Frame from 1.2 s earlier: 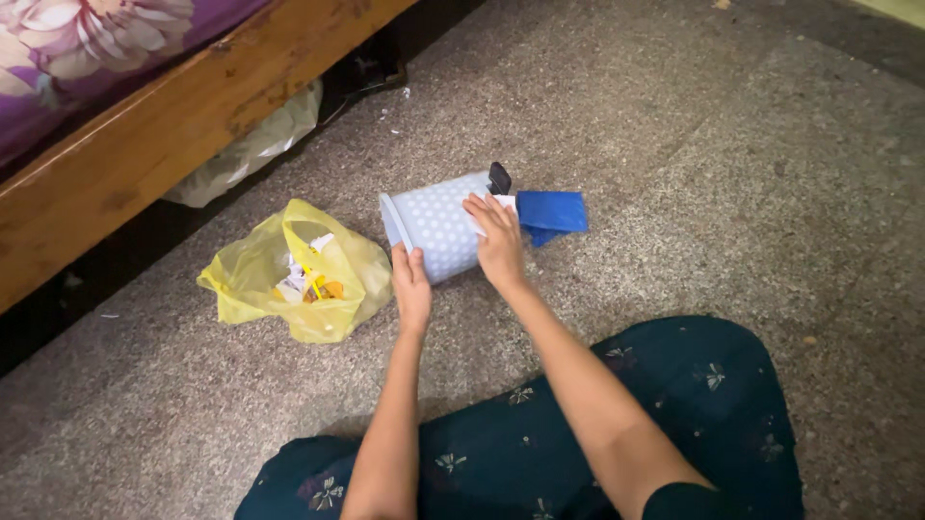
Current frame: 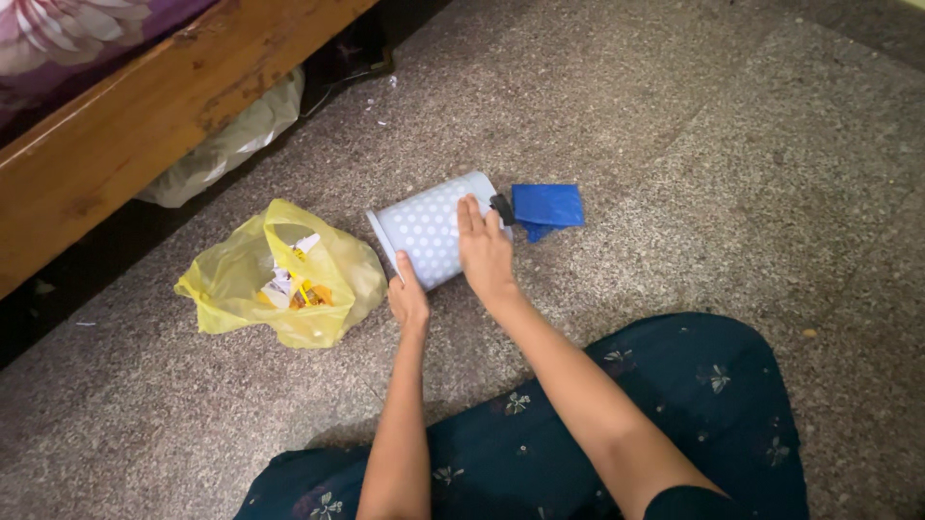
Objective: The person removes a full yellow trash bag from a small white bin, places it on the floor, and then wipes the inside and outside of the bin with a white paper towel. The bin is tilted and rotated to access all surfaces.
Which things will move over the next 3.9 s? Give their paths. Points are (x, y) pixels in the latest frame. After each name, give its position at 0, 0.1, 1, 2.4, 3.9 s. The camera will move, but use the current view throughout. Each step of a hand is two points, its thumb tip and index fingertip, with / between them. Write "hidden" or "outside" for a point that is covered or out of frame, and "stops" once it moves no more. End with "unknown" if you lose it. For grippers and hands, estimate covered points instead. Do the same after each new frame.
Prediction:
white paper towel: (496, 227) (497, 226) hidden (501, 184) (477, 211)
left hand: (400, 254)/(412, 279) (400, 250)/(411, 269) (377, 214)/(369, 225) (376, 208)/(372, 215) (370, 207)/(363, 216)
right hand: (472, 235)/(466, 197) (475, 237)/(470, 198) (480, 255)/(479, 219) (511, 188)/(492, 180) (492, 223)/(470, 225)

